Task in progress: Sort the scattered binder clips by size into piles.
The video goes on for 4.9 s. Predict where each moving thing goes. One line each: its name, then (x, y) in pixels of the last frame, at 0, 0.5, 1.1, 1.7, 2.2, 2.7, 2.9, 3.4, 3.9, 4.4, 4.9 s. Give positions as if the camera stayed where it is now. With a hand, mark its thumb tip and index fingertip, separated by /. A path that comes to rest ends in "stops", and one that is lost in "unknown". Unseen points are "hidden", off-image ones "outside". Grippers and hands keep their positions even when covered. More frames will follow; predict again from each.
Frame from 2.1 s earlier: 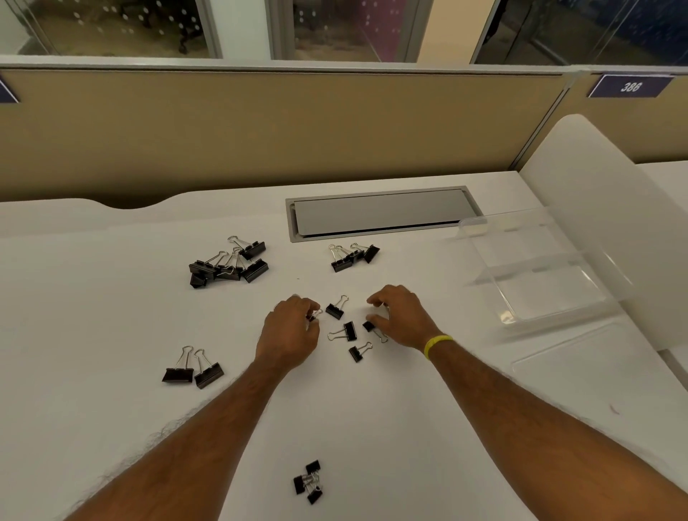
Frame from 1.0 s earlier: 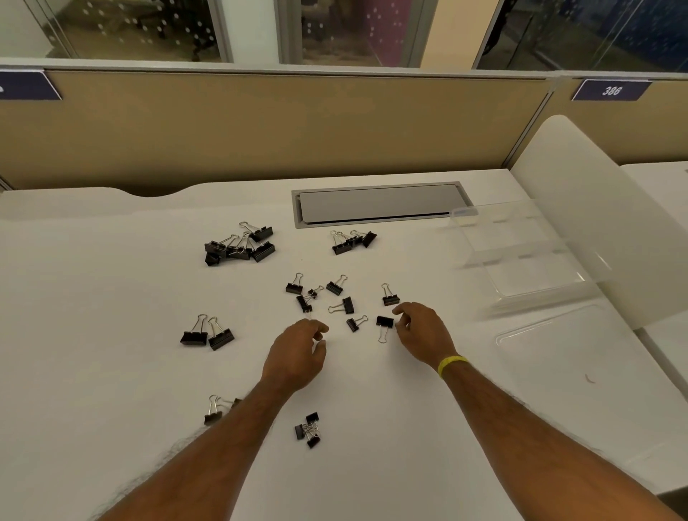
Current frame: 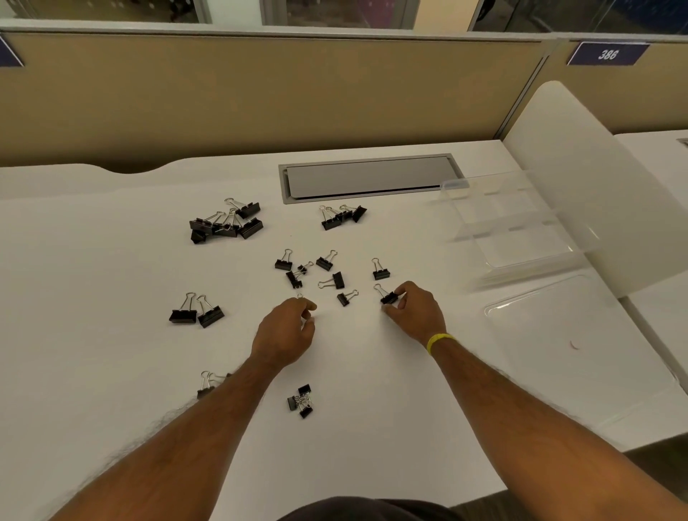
medium black binder clip: (381, 273) (378, 273) (397, 292) stops
medium black binder clip: (338, 280) (338, 280) (338, 280) (338, 280) (388, 266) (404, 274) stops
medium black binder clip: (325, 263) (325, 263) (325, 263) (325, 263) (325, 263) (325, 263) (325, 263) (324, 264) (334, 272) (339, 271) (391, 285)
medium black binder clip: (283, 264) (283, 264) (283, 264) (283, 264) (283, 264) (283, 264) (283, 264) (284, 264) (287, 260) (282, 258) (335, 280)
left hand: (311, 318)/(315, 307) (328, 308)/(329, 297) (326, 310)/(329, 299) (322, 312)/(325, 301) (322, 309)/(326, 300) (323, 303)/(327, 294) (318, 297)/(321, 288) (280, 263)/(278, 256) (293, 260)/(283, 256) (290, 258)/(279, 250) (345, 279)/(336, 269)
right hand: (384, 306)/(395, 297) (378, 268)/(388, 263) (399, 283)/(397, 277) (341, 288)/(337, 270) (384, 274)/(393, 268) (394, 274)/(404, 267) (367, 267)/(372, 260) (321, 270)/(323, 256) (335, 275)/(330, 271) (341, 277)/(338, 269) (386, 293)/(386, 272)

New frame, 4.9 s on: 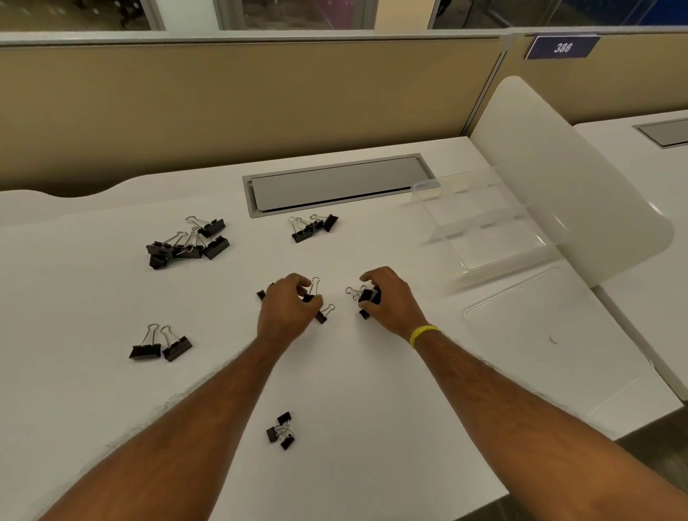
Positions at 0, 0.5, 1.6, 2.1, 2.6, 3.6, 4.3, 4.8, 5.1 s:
medium black binder clip: (308, 297) (345, 313) (339, 313) (343, 313) (377, 282) stops
small black binder clip: (321, 317) (321, 317) (321, 317) (321, 317) (321, 317) (315, 319) (298, 358) (256, 374) (184, 397)
left hand: (319, 295)/(310, 285) (361, 314)/(348, 318) (311, 314)/(310, 312) (306, 322)/(306, 319) (307, 323)/(305, 319) (284, 341)/(284, 336) (290, 357)/(295, 361) (243, 370)/(251, 364) (163, 396)/(173, 385)
right hand: (364, 305)/(362, 283) (346, 334)/(354, 311) (332, 319)/(340, 313) (344, 313)/(348, 311) (372, 286)/(374, 274) (311, 324)/(318, 311) (290, 373)/(298, 349) (268, 396)/(275, 371) (251, 401)/(249, 384)

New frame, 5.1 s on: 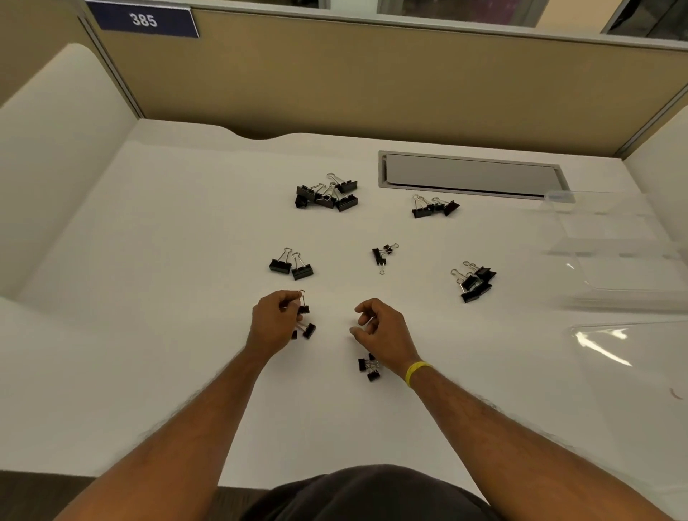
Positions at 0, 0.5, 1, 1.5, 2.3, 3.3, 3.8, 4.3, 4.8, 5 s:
small black binder clip: (303, 308) (279, 328) stops
small black binder clip: (376, 252) (376, 252) (376, 252) (376, 252) (376, 252) (372, 260) (372, 264) (327, 292) (305, 326) (302, 328)
tiny black binder clip: (381, 261) (381, 261) (381, 261) (381, 261) (376, 268) (357, 268) (329, 260) (284, 268) (277, 278) (283, 280)
left hand: (289, 301)/(297, 296) (277, 315)/(280, 311) (284, 303)/(289, 296) (335, 281)/(341, 276) (367, 270)/(367, 266) (355, 262)/(356, 261) (322, 258)/(324, 255) (277, 264)/(279, 261) (275, 279)/(274, 277) (281, 280)/(281, 276)
right hand: (353, 331)/(356, 316) (336, 333)/(337, 322) (341, 323)/(342, 315) (378, 277)/(383, 274) (377, 274)/(381, 265) (376, 265)/(374, 255) (364, 264)/(376, 263) (321, 299)/(327, 290) (303, 325)/(311, 314) (341, 309)/(339, 304)

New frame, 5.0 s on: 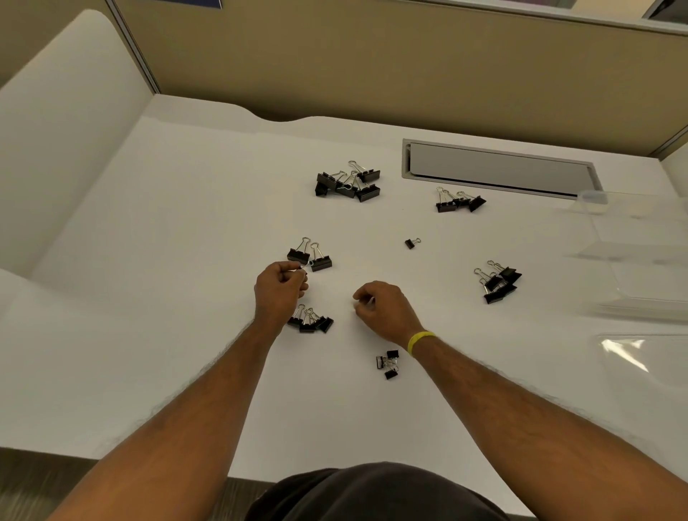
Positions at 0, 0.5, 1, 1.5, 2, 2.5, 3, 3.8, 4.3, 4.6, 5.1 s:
tiny black binder clip: (302, 272) (347, 261) (363, 261) (380, 289) (383, 339) (386, 355) hidden hidden hidden hidden hidden
tiny black binder clip: (410, 244) (410, 244) (407, 253) (390, 290) (391, 341) (395, 356) hidden hidden hidden hidden hidden
bunch of tiny black binder clips: (388, 363) (388, 363) (388, 363) (388, 363) (388, 363) (388, 363) (411, 355) (419, 356) stops
left hand: (300, 272)/(301, 267) (341, 265)/(344, 259) (359, 265)/(360, 261) (380, 290)/(383, 290) (381, 343)/(386, 333) (384, 383)/(385, 338) (411, 364)/(409, 353) (406, 345)/(407, 317) (382, 313)/(370, 271) (375, 287)/(362, 249) (352, 229)/(344, 199)
right hand: (361, 305)/(358, 299) (405, 265)/(407, 259) (414, 256)/(407, 255) (392, 294)/(387, 288) (399, 347)/(392, 340) (396, 388)/(401, 342) (414, 370)/(415, 340) (437, 340)/(436, 321) (384, 319)/(395, 275) (375, 295)/(388, 255) (366, 237)/(376, 210)

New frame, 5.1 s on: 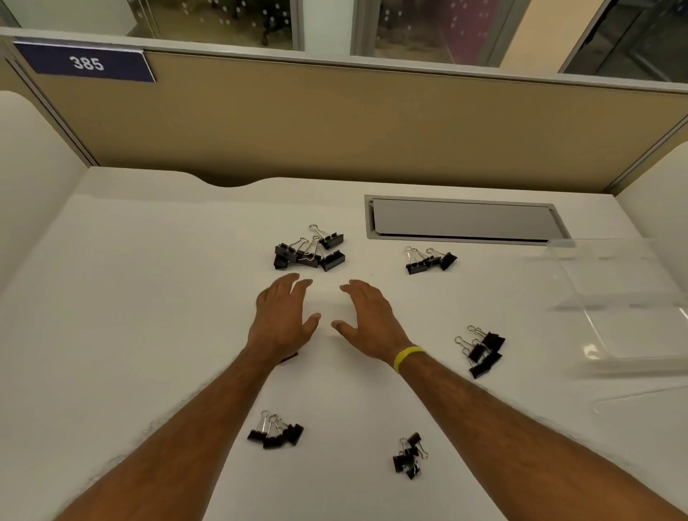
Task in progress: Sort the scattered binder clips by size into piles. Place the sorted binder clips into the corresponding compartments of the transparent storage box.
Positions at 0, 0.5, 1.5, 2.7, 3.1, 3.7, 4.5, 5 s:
bunch of large black binder clips: (286, 255) (282, 256) (274, 258) (261, 269) (268, 272) (361, 292) (605, 278) (613, 256)
large black binder clip: (332, 260) (330, 263) (324, 263) (273, 273) (279, 276) hidden hidden hidden
large black binder clip: (307, 259) (307, 259) (307, 259) (302, 262) (311, 258) (371, 291) hidden hidden
left hand: (318, 311)/(306, 277) (308, 272)/(301, 239) (285, 258)/(280, 247) (265, 263)/(262, 254) (275, 266)/(273, 256) (345, 277)/(378, 278) (615, 271)/(621, 282) (633, 237)/(630, 257)
right hand: (334, 321)/(343, 285) (323, 272)/(334, 253) (323, 260)/(320, 253) (290, 276)/(302, 263) (302, 260)/(304, 255) (355, 289)/(368, 273) (607, 273)/(598, 274) (606, 250)/(603, 248)

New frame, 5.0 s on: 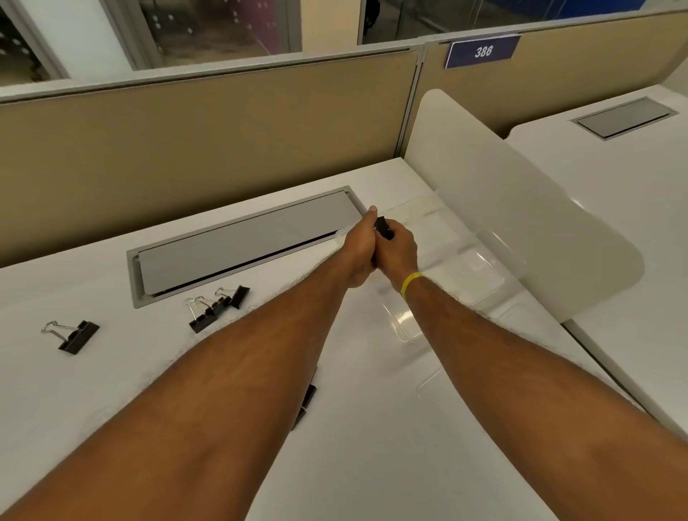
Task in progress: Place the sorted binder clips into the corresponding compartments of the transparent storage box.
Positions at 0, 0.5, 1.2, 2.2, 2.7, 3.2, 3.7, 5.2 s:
bunch of large black binder clips: (383, 229) (368, 259) (372, 265) stops
large black binder clip: (79, 337) (79, 337) (79, 337) (79, 337) (79, 337) (90, 359) (201, 367) (370, 260)
left hand: (375, 212)/(390, 228) (343, 208)/(336, 221) (263, 352)/(247, 323) (43, 434)/(26, 393) (23, 399)/(15, 368) (36, 405)/(30, 369) (115, 444)/(109, 387) (270, 365)/(254, 319)
right hand: (371, 228)/(372, 224) (366, 259)/(369, 241) (277, 352)/(283, 312) (98, 419)/(108, 360) (50, 369)/(54, 328) (76, 375)/(78, 355) (196, 386)/(197, 363) (359, 271)/(373, 248)

